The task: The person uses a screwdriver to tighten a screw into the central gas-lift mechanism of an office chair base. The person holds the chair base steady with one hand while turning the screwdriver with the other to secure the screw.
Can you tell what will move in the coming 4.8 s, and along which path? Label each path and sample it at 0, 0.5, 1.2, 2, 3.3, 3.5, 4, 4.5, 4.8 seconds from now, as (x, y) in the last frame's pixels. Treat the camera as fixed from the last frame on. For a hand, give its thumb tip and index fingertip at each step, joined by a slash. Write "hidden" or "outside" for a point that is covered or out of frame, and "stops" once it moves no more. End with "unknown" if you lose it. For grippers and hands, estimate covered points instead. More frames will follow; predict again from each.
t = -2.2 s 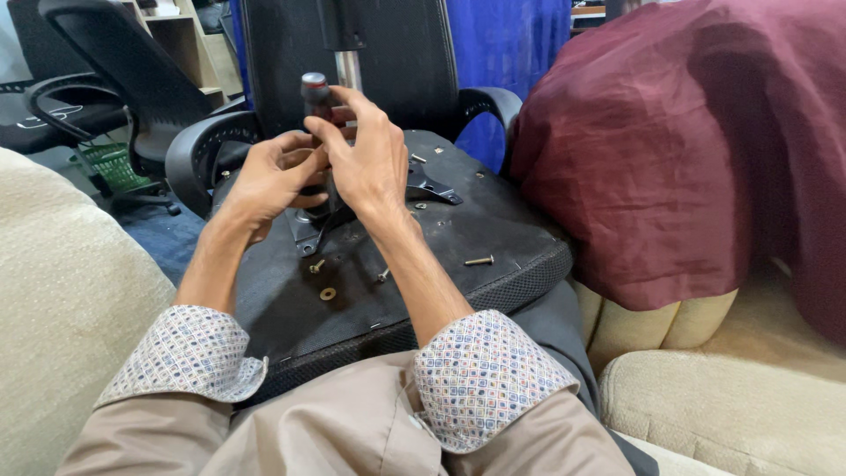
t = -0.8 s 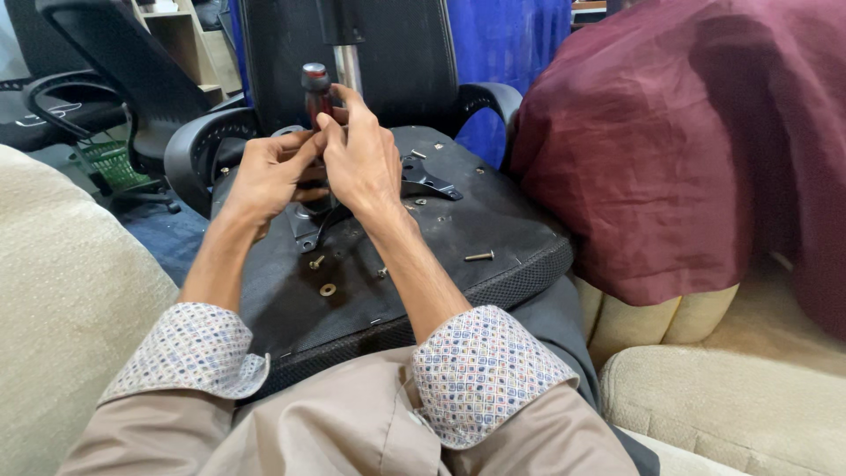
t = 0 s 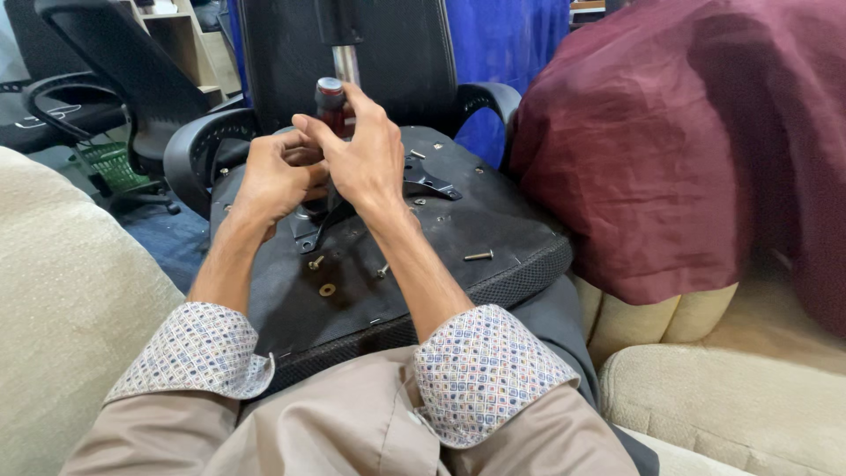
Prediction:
screwdriver with red and black handle: (330, 134) (317, 131) (323, 130) (322, 130) (306, 131) (305, 131) (316, 130) (324, 127) (324, 129)
left hand: (329, 166)/(329, 148) (317, 156)/(324, 142) (319, 153)/(319, 134) (319, 146)/(327, 135) (313, 149)/(313, 140) (315, 148)/(310, 139) (314, 147)/(316, 137) (321, 147)/(326, 132) (323, 154)/(326, 137)
right hand: (297, 121)/(327, 91) (301, 115)/(324, 52) (295, 116)/(322, 65) (304, 117)/(330, 65) (285, 122)/(308, 77) (284, 126)/(311, 93) (292, 120)/(322, 86) (330, 101)/(333, 77) (299, 119)/(327, 90)

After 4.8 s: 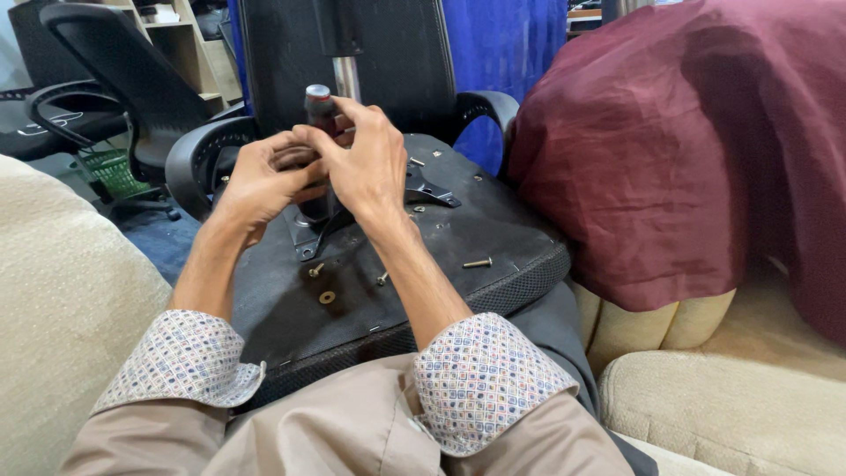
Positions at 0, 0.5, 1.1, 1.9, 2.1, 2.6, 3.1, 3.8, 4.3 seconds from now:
left hand: (322, 163)/(324, 147) (325, 165)/(323, 149) (321, 168)/(321, 149) (320, 157)/(322, 146) (320, 162)/(317, 148) (317, 155)/(313, 148) (312, 154)/(314, 138) (310, 151)/(317, 141) (321, 164)/(317, 153)
right hand: (298, 130)/(326, 101) (295, 136)/(328, 103) (298, 135)/(320, 101) (319, 112)/(326, 96) (292, 133)/(315, 110) (286, 130)/(311, 112) (306, 128)/(320, 101) (290, 113)/(303, 78) (291, 142)/(318, 110)

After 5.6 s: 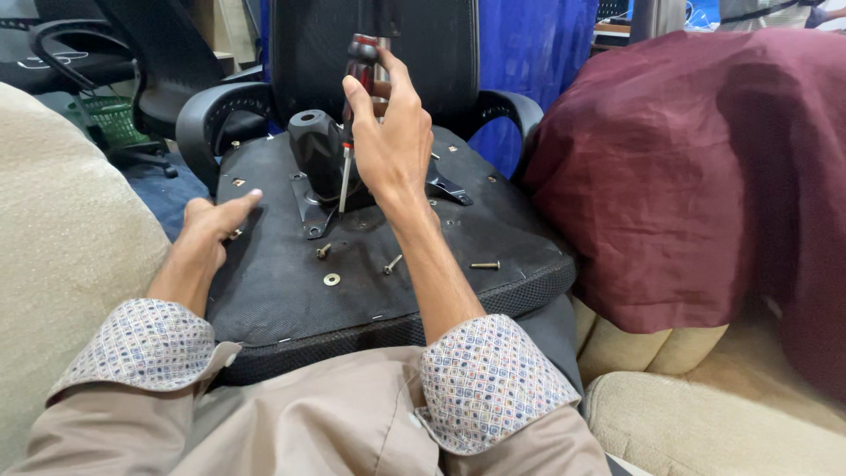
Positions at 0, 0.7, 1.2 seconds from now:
screwdriver with red and black handle: (354, 106) (349, 116) (387, 101)
left hand: (250, 191)/(211, 201) (266, 181)/(233, 199) (390, 286)/(386, 259)
right hand: (350, 82)/(381, 46) (344, 86)/(369, 50) (380, 75)/(417, 42)

